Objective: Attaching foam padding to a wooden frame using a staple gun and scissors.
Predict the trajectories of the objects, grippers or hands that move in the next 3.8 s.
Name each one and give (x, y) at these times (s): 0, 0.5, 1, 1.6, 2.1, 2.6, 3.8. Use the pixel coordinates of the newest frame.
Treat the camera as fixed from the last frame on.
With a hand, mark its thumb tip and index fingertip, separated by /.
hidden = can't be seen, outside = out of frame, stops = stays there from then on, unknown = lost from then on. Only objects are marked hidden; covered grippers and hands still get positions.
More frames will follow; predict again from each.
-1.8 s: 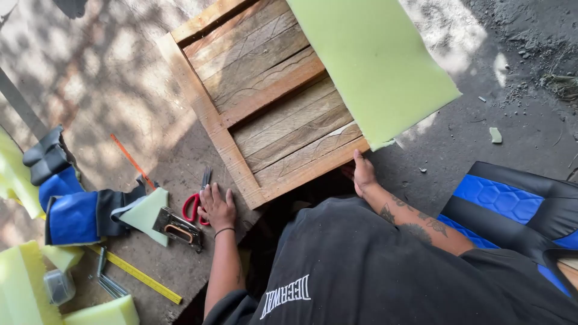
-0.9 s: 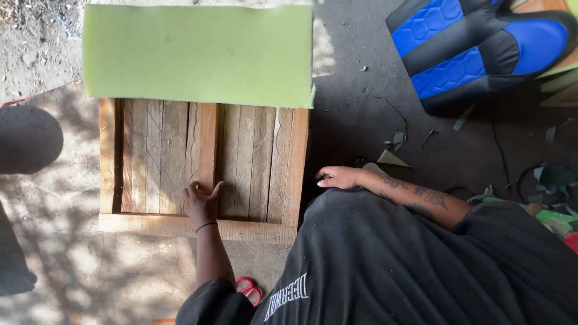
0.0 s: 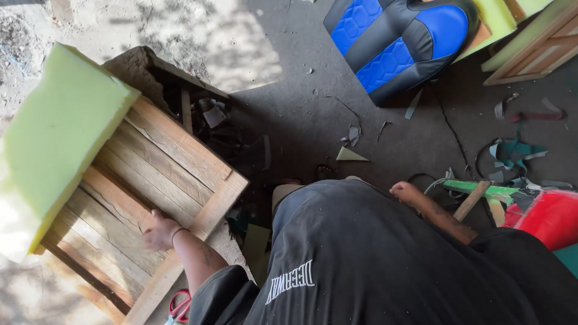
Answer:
wooden frame with foam pad: (113, 188) (114, 189) (118, 183) (125, 143) (126, 144) (121, 160) (91, 198)
left hand: (153, 208)/(148, 230) (215, 260)/(181, 259) (195, 262)/(167, 259) (225, 189)/(197, 194) (198, 220)/(188, 231) (242, 202)/(218, 216) outside
right hand: (388, 190)/(390, 189) (348, 162)/(350, 161) (321, 158)/(326, 156) (258, 119)/(256, 132) (251, 92)/(256, 100) (204, 70)/(213, 75) (124, 224)/(121, 221)

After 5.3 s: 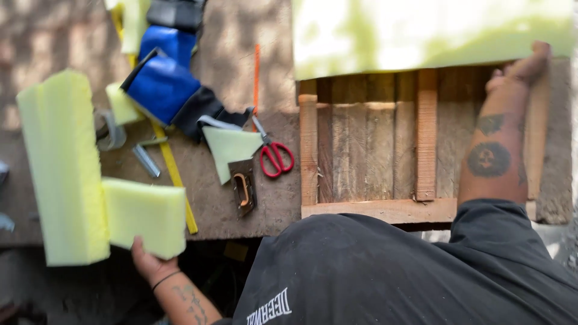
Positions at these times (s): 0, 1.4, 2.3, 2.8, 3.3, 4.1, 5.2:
long yellow foam strip: (140, 217) (160, 167) (412, 140) (447, 165) (451, 164) (446, 159) (446, 159)
orange hacksaw blade: (256, 83) (256, 83) (256, 83) (256, 83) (256, 83) (262, 79) (285, 122)
left hand: (138, 236)/(139, 217) (103, 207)/(108, 207) (245, 162)/(246, 159) (286, 144)/(275, 135) (255, 145)/(252, 141) (260, 108)/(253, 111) (293, 150)/(284, 147)
right hand: (537, 40)/(523, 48) (206, 156)/(217, 122) (481, 242)/(488, 206) (464, 251)/(480, 246) (473, 241)/(485, 231) (468, 288)/(474, 286) (529, 250)/(532, 242)

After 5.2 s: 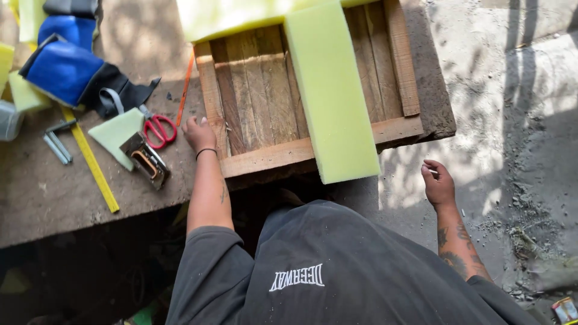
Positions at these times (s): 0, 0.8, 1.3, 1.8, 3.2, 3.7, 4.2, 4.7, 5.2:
long yellow foam strip: (332, 92) (332, 92) (332, 92) (325, 91) (320, 92) (319, 94) (322, 92) (322, 91) (319, 85)
orange hacksaw blade: (185, 88) (169, 90) (273, 114) (317, 108) (310, 135) (298, 168) (289, 168) (341, 159) (331, 161)
left hand: (203, 118)/(195, 117) (178, 126)/(177, 123) (325, 151)/(320, 150) (328, 168)/(296, 154) (313, 166)/(303, 175) (318, 174)/(301, 178) (323, 172)/(311, 152) (325, 175)/(313, 150) (322, 177)/(311, 152)
right hand: (422, 167)/(425, 160) (393, 245)/(395, 242) (326, 163)/(322, 139) (364, 128)/(358, 130) (364, 150)/(360, 146) (349, 158)/(344, 158) (338, 158)/(335, 161) (393, 150)/(384, 149) (383, 153)/(376, 154)

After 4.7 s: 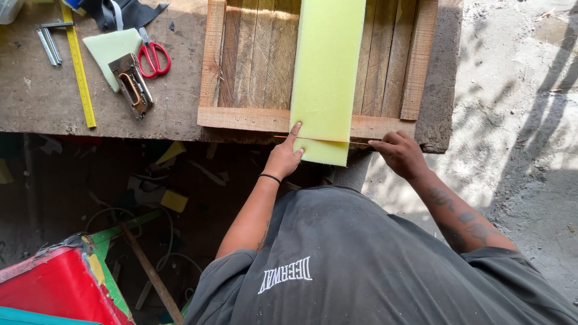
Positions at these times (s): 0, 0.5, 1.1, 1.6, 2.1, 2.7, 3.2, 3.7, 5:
long yellow foam strip: (329, 65) (327, 59) (326, 61) (328, 60) (326, 59) (325, 54) (322, 55) (321, 54) (319, 51)
orange hacksaw blade: (325, 141) (315, 140) (319, 141) (326, 144) (368, 149) (360, 86) (359, 67) stops
metal staple gun: (132, 86) (132, 86) (132, 86) (132, 86) (132, 86) (132, 86) (132, 86) (132, 86) (125, 70)
small yellow foam offcut: hidden hidden (320, 154) (320, 159) (316, 163) (315, 154) (196, 162) hidden hidden
left hand: (302, 151)/(299, 122) (300, 152)/(297, 124) (300, 155)/(298, 124) (301, 158)/(298, 124) (295, 162)/(295, 124) (309, 154)/(296, 122) (189, 155)/(184, 139) (290, 17)/(278, 4) (153, 72)/(128, 63)
right hand: (379, 147)/(371, 143) (368, 147)/(361, 146) (375, 146)/(368, 147) (373, 144)/(368, 145) (416, 145)/(411, 143) (365, 106)/(380, 85) (326, 136)/(322, 99) (334, 129)/(333, 93) (334, 127)/(319, 94)

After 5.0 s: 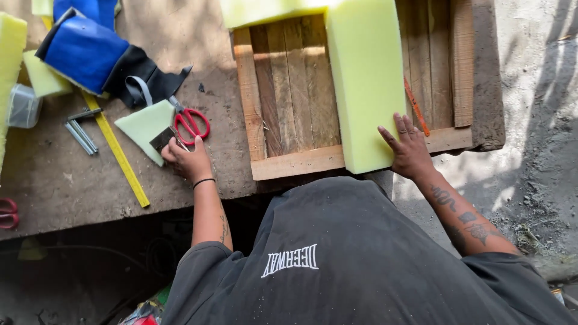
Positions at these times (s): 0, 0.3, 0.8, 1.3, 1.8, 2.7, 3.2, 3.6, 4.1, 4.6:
metal staple gun: (170, 144) (172, 145) (321, 172) (347, 168) (351, 167) (391, 162) (366, 162) (289, 125) (280, 124) (280, 124)
left hand: (199, 140)/(174, 139) (196, 156)/(179, 151) (335, 186)/(323, 181) (354, 184)/(343, 176) (353, 187)/(346, 179) (387, 175)/(378, 169) (375, 176)/(359, 172) (296, 141)/(283, 128) (351, 52)/(345, 40) (349, 33)/(345, 9)
right hand: (398, 154)/(379, 127) (388, 161)/(368, 130) (386, 156)/(356, 139) (387, 153)/(359, 137) (398, 121)/(380, 109) (403, 110)/(380, 107) (382, 127)/(368, 114) (360, 157)/(361, 124) (370, 71)/(365, 46) (367, 22)/(366, 12)

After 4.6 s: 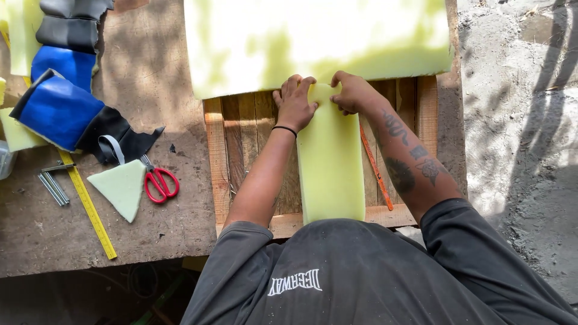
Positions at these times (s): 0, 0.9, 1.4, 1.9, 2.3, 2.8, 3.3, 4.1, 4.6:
metal staple gun: (243, 192) (243, 192) (243, 192) (246, 190) (263, 146) (317, 82) (318, 80) (321, 80) (285, 100)
left hand: (317, 104)/(314, 83) (308, 95)/(311, 98) (309, 105)/(303, 98) (264, 193)/(243, 187) (264, 143)/(265, 137) (314, 98)/(305, 99) (309, 92)/(307, 102) (313, 89)/(311, 98) (295, 115)/(281, 119)
right hand: (333, 98)/(333, 88) (328, 89)/(328, 98) (323, 89)/(329, 90) (320, 91)/(326, 91) (321, 92)/(327, 93) (323, 90)/(327, 91) stops

